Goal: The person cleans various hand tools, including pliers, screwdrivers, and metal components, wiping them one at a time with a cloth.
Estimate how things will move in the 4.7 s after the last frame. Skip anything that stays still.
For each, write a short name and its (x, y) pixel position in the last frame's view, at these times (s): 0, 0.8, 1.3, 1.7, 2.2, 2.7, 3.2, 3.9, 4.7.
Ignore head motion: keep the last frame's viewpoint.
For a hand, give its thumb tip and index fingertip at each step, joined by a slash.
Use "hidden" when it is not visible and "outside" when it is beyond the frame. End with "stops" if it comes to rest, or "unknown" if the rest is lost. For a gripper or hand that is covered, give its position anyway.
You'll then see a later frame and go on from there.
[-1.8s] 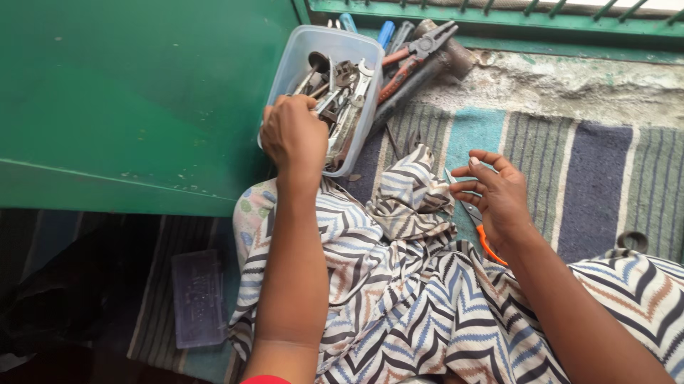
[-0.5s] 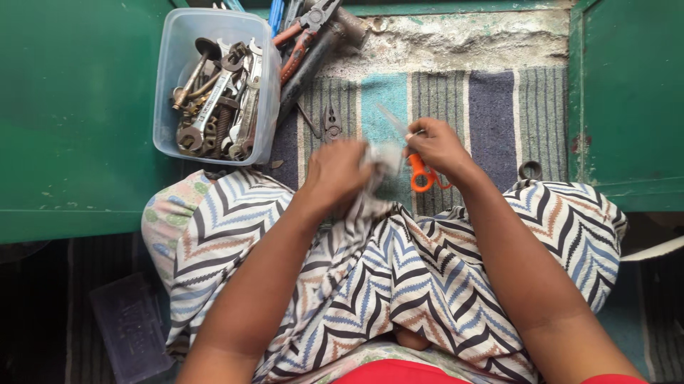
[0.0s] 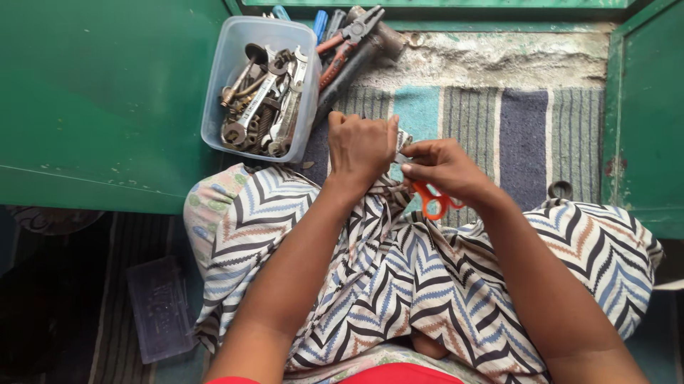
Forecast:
clear plastic tub of metal parts: (260, 91) (260, 91) (260, 91) (253, 99) (274, 114) (323, 111) (469, 99) (551, 110) (557, 115)
orange-handled scissors: (423, 186) (340, 121) (570, 113) stops
chevron-patterned cloth: (387, 171) (329, 188) stops
left hand: (399, 121)/(382, 144) (210, 82)/(190, 67) (182, 72)/(204, 74) (176, 68)/(195, 72) (233, 112)/(229, 113) (277, 105)/(269, 102) (427, 103)/(414, 101) (510, 113)/(488, 107) (257, 120)/(235, 111)
right hand: (405, 169)/(398, 157) (329, 129)/(332, 83) (280, 103)/(292, 80) (290, 115)/(297, 88) (309, 118)/(311, 93) (363, 122)/(354, 96) (524, 102)/(512, 79) (611, 107)/(611, 94) (411, 148)/(418, 114)

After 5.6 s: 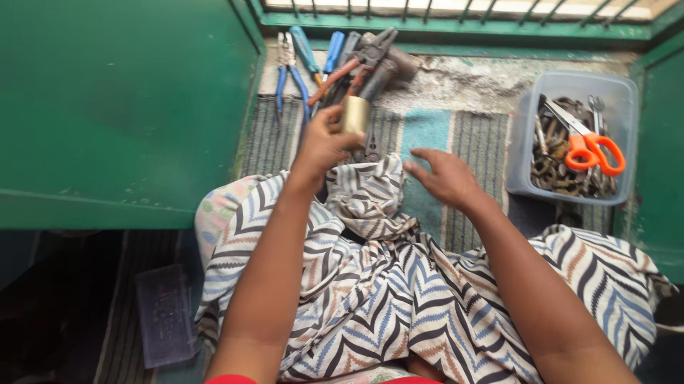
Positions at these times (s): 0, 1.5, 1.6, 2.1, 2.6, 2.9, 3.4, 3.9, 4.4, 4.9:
chevron-patterned cloth: (367, 197) (384, 156) (379, 152) (379, 164) (382, 193) (383, 184) (373, 164) (378, 184) (385, 193) (414, 149)
cracked brass cylinder: (355, 117) (412, 147) (408, 145) (408, 147) (421, 152) (423, 151) (408, 148) (420, 146) (423, 150) (492, 121)
left hand: (361, 138)/(344, 110) (381, 137)/(392, 130) (366, 129)/(376, 120) (400, 127)/(398, 145) (411, 189)/(420, 145) (393, 170)/(406, 170) (374, 135)/(367, 130) (403, 188)/(410, 149) (392, 186)/(408, 176) (415, 159)/(409, 152)
right hand: (407, 168)/(415, 154) (418, 124)/(394, 144) (420, 121)/(393, 142) (394, 163)/(396, 149) (420, 125)/(405, 151) (420, 129)/(411, 147) (413, 128)/(398, 144) (422, 130)/(413, 141) (426, 133)/(423, 141) (503, 102)/(491, 106)

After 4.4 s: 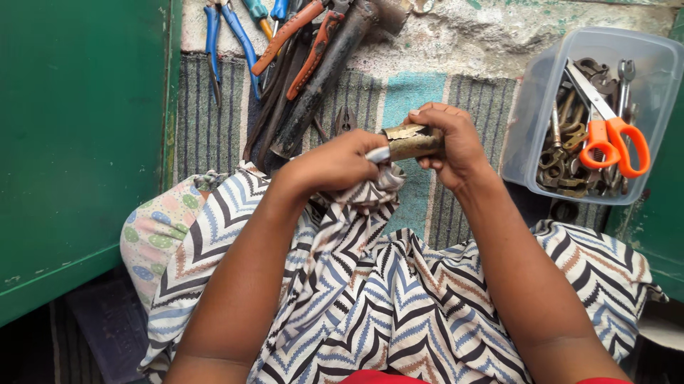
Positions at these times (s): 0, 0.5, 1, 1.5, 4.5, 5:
chevron-patterned cloth: (366, 187) (436, 178) (427, 229) (387, 257) stops
cracked brass cylinder: (413, 142) (508, 122) (618, 101) (615, 101) hidden hidden
left hand: (374, 178)/(393, 164) (402, 152)/(395, 139) (386, 159)/(389, 132) (363, 143)/(363, 127) unknown
right hand: (418, 113)/(414, 122) (522, 86)/(504, 86) (611, 104)/(630, 80) (588, 111)/(601, 91) (437, 161)/(450, 153) (437, 157)/(454, 148)

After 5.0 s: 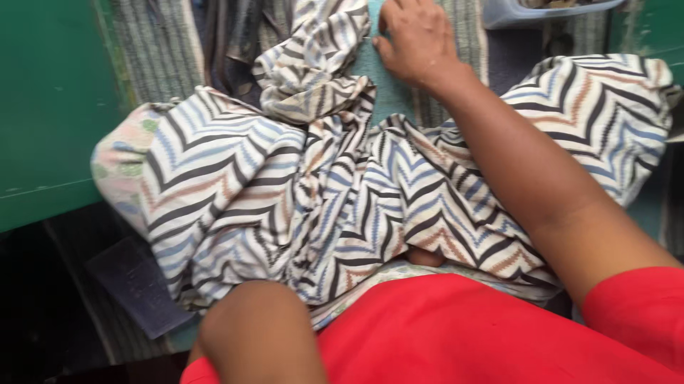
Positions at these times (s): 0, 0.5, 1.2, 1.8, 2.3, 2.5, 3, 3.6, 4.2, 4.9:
chevron-patterned cloth: (315, 62) (315, 62) (315, 62) (315, 62) (315, 62) (315, 62) (351, 121) (302, 85) (306, 112) (236, 73)
orange-handled pliers: outside outside outside outside outside outside (442, 33) (375, 127) (360, 128) (347, 79)
right hand: (377, 42)/(390, 26) (370, 59)/(381, 48) (371, 55)/(380, 41) (357, 50)/(375, 51) (351, 14)/(354, 6) outside (428, 29)/(422, 18) (362, 105)/(353, 85) (353, 125)/(337, 109) (362, 117)/(366, 71)

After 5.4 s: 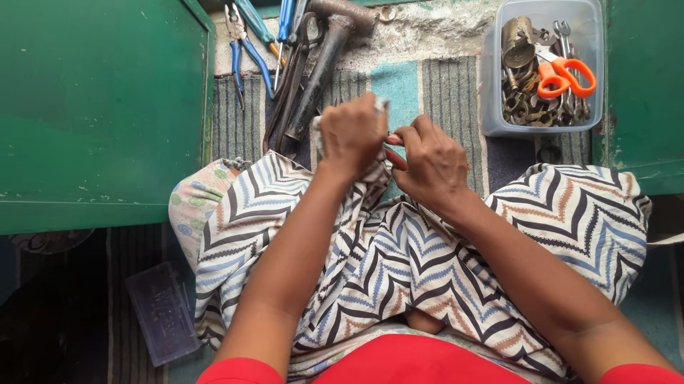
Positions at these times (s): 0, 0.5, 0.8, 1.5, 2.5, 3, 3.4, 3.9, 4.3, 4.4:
chevron-patterned cloth: (358, 144) (337, 139) (363, 132) (423, 135) (424, 115) (310, 20) outside outside outside outside
orange-handled pliers: (391, 147) (391, 145) (404, 123) (430, 122) (432, 87) (440, 74) (431, 15) outside outside outside
left hand: (385, 105)/(374, 116) (307, 82)/(312, 96) (337, 108)/(355, 115) (419, 143)/(407, 150) (420, 132)/(416, 140) (319, 47)/(317, 34) (275, 2)/(277, 1) outside outside outside
right hand: (397, 162)/(402, 138) (399, 163)/(411, 142) (408, 126)/(412, 133) (438, 120)/(429, 127) (432, 91)/(434, 83) (436, 78)/(448, 65) (412, 16)/(429, 8) outside outside (394, 3)/outside

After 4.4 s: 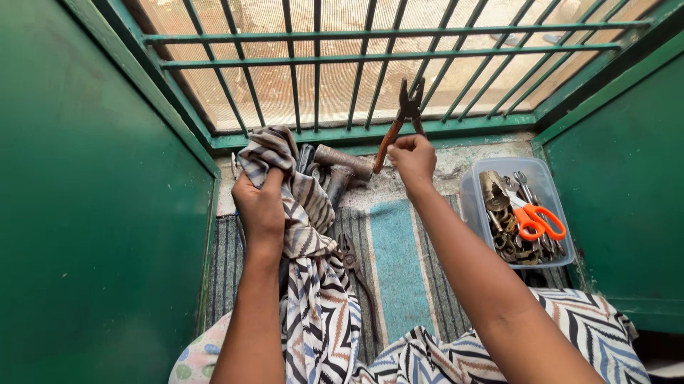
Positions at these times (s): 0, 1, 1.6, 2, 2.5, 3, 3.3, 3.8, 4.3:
chevron-patterned cloth: (284, 176) (242, 213) (240, 216) (275, 203) (334, 225) (375, 252) (350, 253) (397, 267) (399, 263)
blue-handled screwdriver: (289, 161) (289, 161) (285, 169) (309, 192) (349, 231) (406, 279) (423, 264) (420, 245) (416, 249)
left hand: (280, 163)/(283, 160) (222, 201)/(208, 185) (220, 206)/(207, 186) (260, 171)/(242, 173) (304, 181)/(285, 171) (373, 218)/(371, 205) (331, 207)/(336, 204) (408, 232)/(410, 239) (415, 248)/(414, 238)
right hand: (390, 148)/(401, 139) (278, 210)/(308, 206) (276, 200)/(290, 200) (302, 239)/(287, 224) (386, 275)/(368, 270) (417, 308)/(401, 294) (431, 297)/(415, 282) (437, 260)/(426, 270) (432, 269)/(422, 271)

